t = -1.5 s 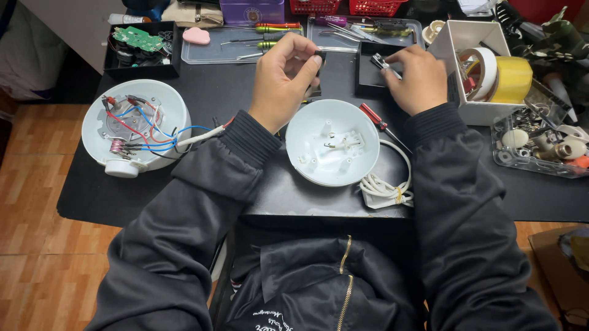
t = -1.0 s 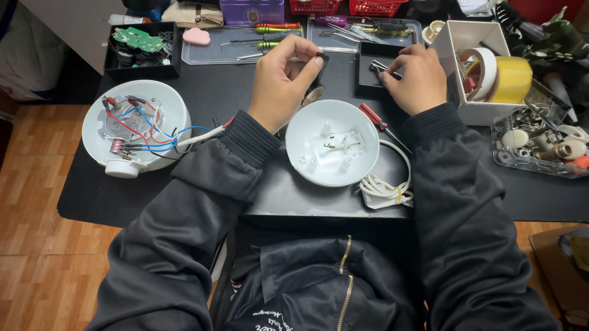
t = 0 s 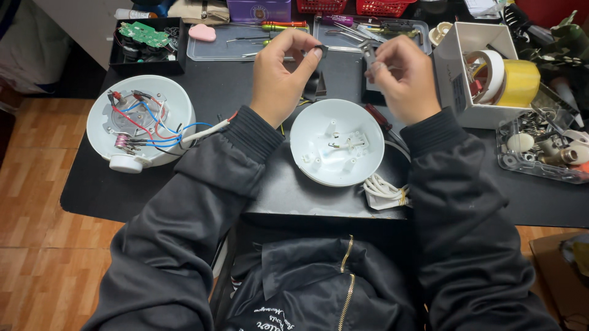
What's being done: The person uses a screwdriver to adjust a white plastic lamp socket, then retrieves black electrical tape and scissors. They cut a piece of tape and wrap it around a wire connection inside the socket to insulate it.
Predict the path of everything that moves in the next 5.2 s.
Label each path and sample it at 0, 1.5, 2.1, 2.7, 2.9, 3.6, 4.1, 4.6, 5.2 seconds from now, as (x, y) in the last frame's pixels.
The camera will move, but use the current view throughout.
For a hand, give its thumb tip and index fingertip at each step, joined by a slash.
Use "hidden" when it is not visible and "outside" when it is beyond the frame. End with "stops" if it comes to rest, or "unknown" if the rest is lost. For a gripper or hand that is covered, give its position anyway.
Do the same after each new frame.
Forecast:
black electrical tape roll: (310, 88) (321, 92) (321, 93) (321, 94) (321, 93) (322, 94) (325, 96) (326, 96) (328, 101)
metal nail clipper: (369, 55) (344, 76) (344, 76) (343, 79) (342, 80) (339, 87) (344, 87) stops
left hand: (317, 51)/(317, 51) (327, 54)/(326, 54) (329, 57)/(328, 54) (327, 57)/(326, 55) (327, 56)/(326, 54) (331, 59)/(329, 55) (335, 63)/(334, 59) stops
right hand: (379, 63)/(381, 70) (341, 89)/(352, 85) (341, 89)/(351, 86) (340, 91)/(349, 88) (340, 92)/(349, 89) (336, 99)/(335, 71) (337, 98)/(340, 81) stops

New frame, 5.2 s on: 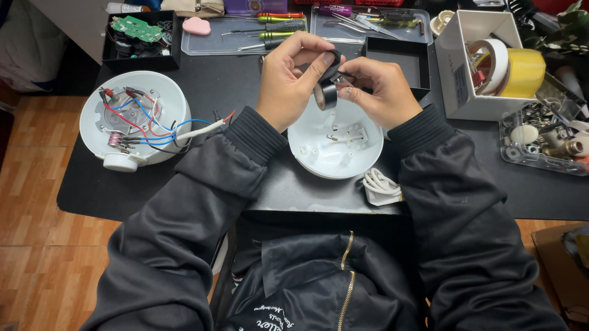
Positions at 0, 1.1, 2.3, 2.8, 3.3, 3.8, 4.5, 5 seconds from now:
black electrical tape roll: (326, 96) (325, 95) (326, 96) (330, 88) (331, 83) (327, 93) (331, 95) (341, 98)
metal nail clipper: (345, 80) (346, 80) (351, 77) (352, 70) (365, 55) (382, 72) hidden hidden
right hand: (336, 92)/(339, 75) (337, 92)/(340, 74) (340, 89)/(343, 73) (345, 81)/(346, 66) (358, 66)/(361, 48) (385, 71)/(383, 54) (328, 97)/(342, 79) (342, 82)/(341, 81)

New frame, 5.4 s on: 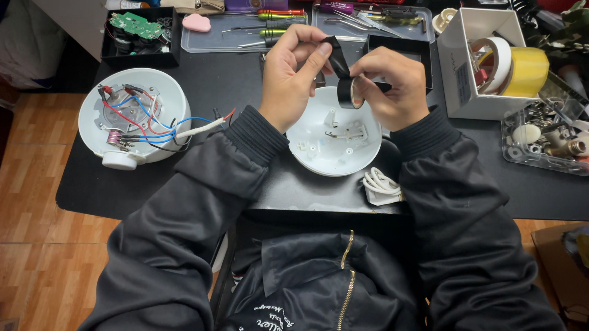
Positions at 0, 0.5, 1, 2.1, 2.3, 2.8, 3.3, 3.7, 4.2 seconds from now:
black electrical tape roll: (350, 93) (353, 90) (355, 89) (364, 81) (362, 83) (357, 90) stops
left hand: (328, 48)/(323, 43) (324, 44)/(321, 42) (324, 43)/(320, 41) (355, 93)/(345, 69) (341, 76)/(346, 66) (347, 71)/(341, 72) (343, 70)/(342, 75) (344, 68)/(344, 73) (343, 61)/(342, 70)
right hand: (357, 73)/(353, 75) (365, 71)/(353, 72) (371, 72)/(356, 69) (372, 57)/(362, 59) (371, 59)/(359, 63) (371, 65)/(355, 70) (379, 64)/(356, 71) (376, 61)/(358, 70) (368, 60)/(355, 69)

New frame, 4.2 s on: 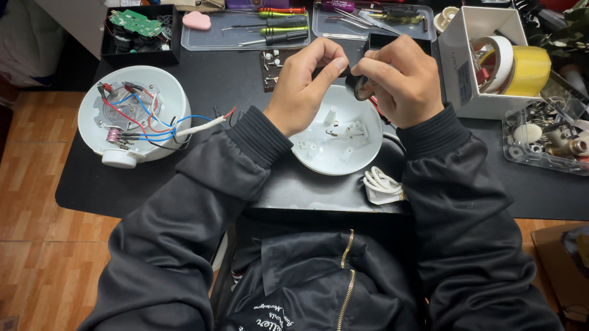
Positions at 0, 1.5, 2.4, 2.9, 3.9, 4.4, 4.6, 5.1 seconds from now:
black electrical tape roll: (359, 87) (407, 110) hidden hidden hidden hidden (411, 102) (411, 102)
piece of black tape: (331, 71) (325, 57) (338, 72) (357, 79) (355, 82) (341, 76) (341, 71) (344, 76)
left hand: (344, 60)/(343, 69) (340, 51)/(313, 57) (350, 68)/(327, 77) (358, 81)/(337, 85) (356, 85)/(353, 80) (340, 62)/(337, 72) (336, 63)/(334, 71) (341, 68)/(337, 74)
right hand: (369, 59)/(356, 68) (402, 109)/(399, 106) (353, 87)/(361, 72) (367, 72)/(371, 78) (359, 81)/(360, 82) (375, 56)/(375, 60) (400, 56)/(408, 51) (405, 67)/(410, 71)

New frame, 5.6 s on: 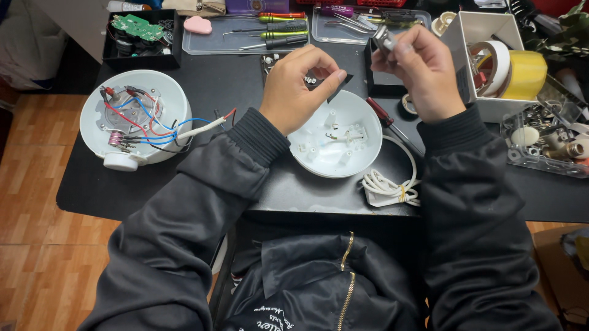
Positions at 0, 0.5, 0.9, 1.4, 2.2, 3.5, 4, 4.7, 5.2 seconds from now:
metal nail clipper: (385, 42) (370, 65) (365, 68) (365, 68) (361, 72) (360, 70) (361, 71) (391, 51) (392, 74)
right hand: (398, 45)/(398, 57) (377, 69)/(383, 76) (370, 71)/(378, 80) (371, 71)/(378, 82) (367, 75)/(373, 75) (364, 75)/(375, 72) (363, 75)/(379, 77) (387, 56)/(397, 47) (378, 69)/(380, 68)

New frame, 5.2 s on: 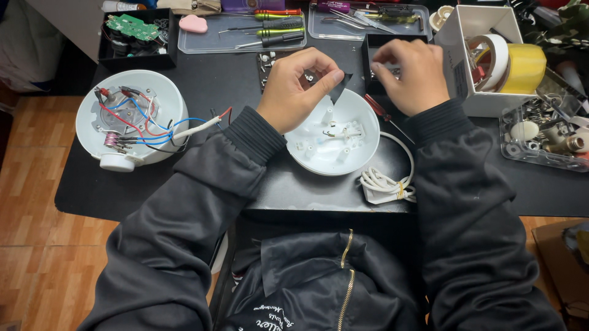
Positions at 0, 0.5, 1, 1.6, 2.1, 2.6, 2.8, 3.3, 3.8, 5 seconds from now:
metal nail clipper: (390, 71) (407, 68) (407, 68) (407, 68) (407, 68) (407, 68) (407, 68) (407, 68) (407, 68) hidden
piece of black tape: (340, 87) (339, 94) (339, 95) (334, 92) (335, 84) (332, 78) (330, 77) (321, 72) (315, 67) (309, 67)
narrow strip of black tape: hidden hidden hidden hidden hidden hidden hidden (331, 89) (328, 89) (348, 82)
left hand: (340, 73)/(337, 79) (346, 79)/(340, 86) (344, 76)/(340, 85) (342, 71)/(336, 80) (337, 65)/(333, 74) (330, 59)/(326, 68) (326, 55)/(322, 66) (319, 50)/(315, 61) (310, 45)/(308, 56) (307, 48)/(301, 58)
right hand: (375, 66)/(377, 65) (346, 82)/(353, 82) (347, 80)/(354, 85) (349, 81)/(349, 86) (351, 84)/(346, 90) (344, 88)/(343, 94) (344, 91)/(342, 96) (340, 95)/(340, 101) (335, 99)/(338, 104) (361, 76)/(367, 76)

